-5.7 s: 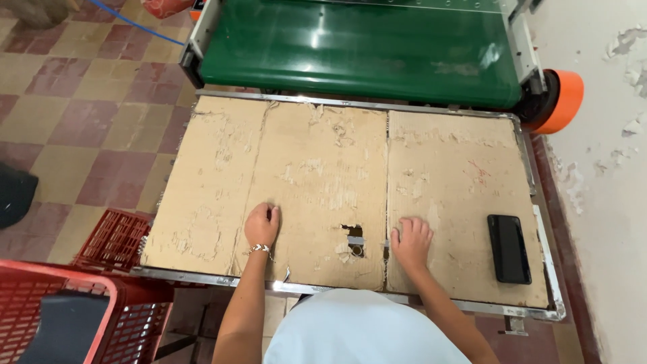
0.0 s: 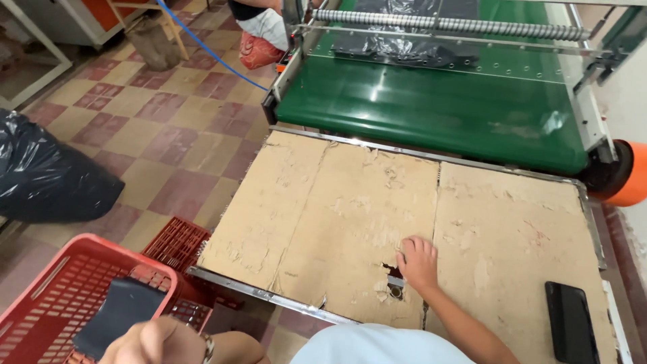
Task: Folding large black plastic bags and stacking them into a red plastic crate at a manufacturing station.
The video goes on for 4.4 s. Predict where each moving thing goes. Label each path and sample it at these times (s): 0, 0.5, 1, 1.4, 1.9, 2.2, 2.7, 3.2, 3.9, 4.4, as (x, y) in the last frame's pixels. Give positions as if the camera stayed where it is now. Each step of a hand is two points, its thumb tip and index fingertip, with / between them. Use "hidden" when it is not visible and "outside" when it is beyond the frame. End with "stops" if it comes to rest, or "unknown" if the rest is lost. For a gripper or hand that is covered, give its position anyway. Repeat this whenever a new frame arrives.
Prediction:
right hand: (399, 253)/(403, 246) (400, 249)/(401, 242) (398, 249)/(401, 241) (398, 247)/(401, 238) (398, 245)/(400, 237) (398, 244)/(400, 236) (395, 246)/(402, 235) (395, 247)/(401, 236) (396, 248)/(402, 237) (420, 230)/(422, 225)

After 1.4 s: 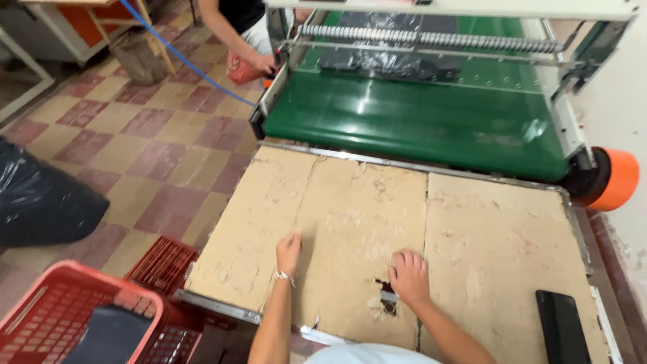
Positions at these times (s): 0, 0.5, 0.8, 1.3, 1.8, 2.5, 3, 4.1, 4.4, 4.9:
black plastic bag bundle: (392, 53) (392, 53) (392, 53) (392, 53) (392, 53) (392, 53) (392, 53) (392, 53) (443, 47) (462, 117)
left hand: (299, 231)/(298, 248) (318, 244)/(311, 257) (319, 245)/(313, 256) (319, 247)/(314, 252) (318, 248)/(314, 254) (319, 250)/(315, 256) (326, 240)/(322, 249) (357, 153)/(365, 158) (346, 158)/(358, 157) (315, 220)/(323, 219)
right hand: (391, 267)/(394, 258) (392, 265)/(393, 257) (392, 264)/(394, 255) (389, 266)/(395, 254) (389, 267)/(394, 255) (389, 268)/(395, 256) (413, 248)/(415, 243) (446, 248)/(456, 238) (448, 249)/(458, 240) (450, 227)/(462, 226)

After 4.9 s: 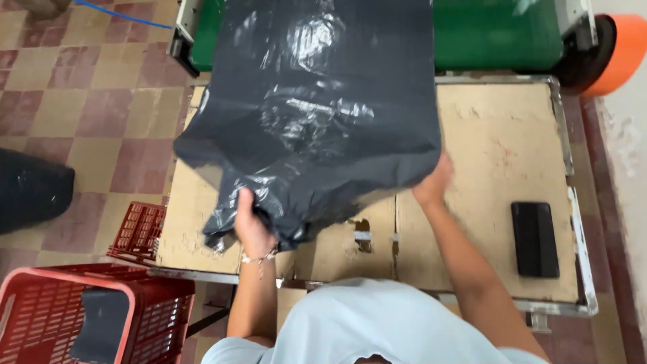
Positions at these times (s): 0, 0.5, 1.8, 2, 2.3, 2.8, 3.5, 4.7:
black plastic bag bundle: (318, 101) (245, 219) (289, 144) (283, 141) (264, 143) (239, 165) (226, 190) (300, 97)
left hand: (248, 186)/(261, 178) (151, 323)/(147, 323) (202, 183)/(200, 190) (220, 188)/(213, 197) (230, 189)/(218, 206) (200, 191)/(210, 188) (301, 262)/(302, 232) (325, 194)/(322, 166)
right hand: (413, 151)/(426, 146) (411, 232)/(418, 227) (457, 192)/(475, 176) (449, 201)/(468, 192) (444, 202)/(460, 196) (449, 202)/(461, 192) (314, 250)/(319, 229) (363, 113)/(376, 88)

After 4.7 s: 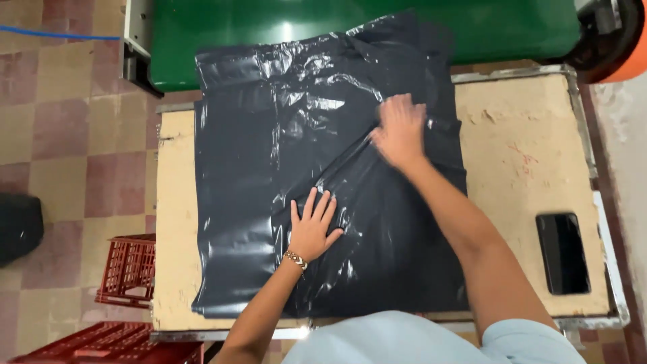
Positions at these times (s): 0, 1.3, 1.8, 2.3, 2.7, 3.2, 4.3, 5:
black plastic bag bundle: (329, 177) (330, 166) (335, 203) (330, 211) (330, 205) (321, 200) (333, 241) (344, 239)
left hand: (343, 232)/(335, 200) (305, 150)/(293, 126) (198, 165)/(217, 159) (295, 148)/(285, 127) (254, 149)/(240, 130) (199, 166)/(202, 161) (275, 278)/(249, 252) (283, 243)/(259, 215)
right hand: (372, 130)/(384, 102) (427, 80)/(437, 76) (464, 146)/(456, 137) (339, 152)/(340, 133) (410, 127)/(416, 110) (453, 123)/(459, 124) (382, 252)/(397, 222) (388, 213)/(407, 184)

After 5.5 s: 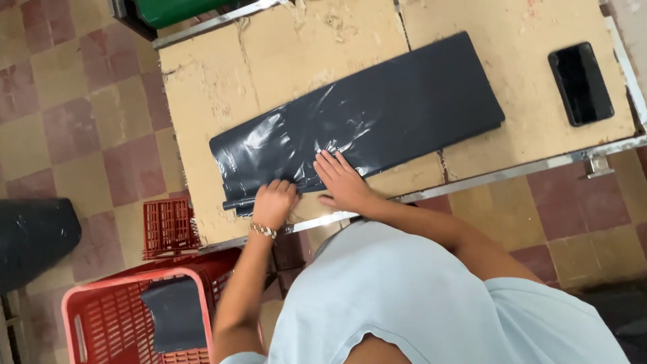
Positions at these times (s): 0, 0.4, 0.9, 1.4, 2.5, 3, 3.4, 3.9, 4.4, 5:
black plastic bag bundle: (359, 123) (387, 147) (431, 119) (441, 114) (413, 152) outside outside outside outside outside
left hand: (297, 196)/(292, 191) (355, 155)/(351, 156) (359, 136)/(353, 143) (402, 90)/(382, 91) (398, 139)/(386, 129) outside unknown
right hand: (318, 201)/(313, 164) (359, 207)/(353, 199) (452, 160)/(428, 165) (485, 99)/(517, 78) (451, 89)/(447, 73) (205, 282)/(207, 277) outside outside/(208, 359) (223, 346)/(190, 345) (204, 357)/(198, 343)

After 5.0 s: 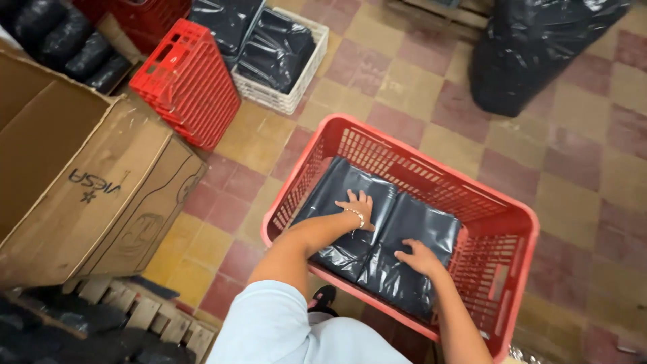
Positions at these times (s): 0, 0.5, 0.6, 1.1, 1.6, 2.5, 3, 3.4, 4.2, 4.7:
black plastic bag bundle: (342, 217) (363, 223) (363, 223) (363, 223) hidden hidden hidden hidden hidden hidden
left hand: (376, 233)/(370, 199) outside outside outside outside outside outside outside outside outside
right hand: (395, 253)/(403, 243) outside outside outside outside outside outside outside outside outside

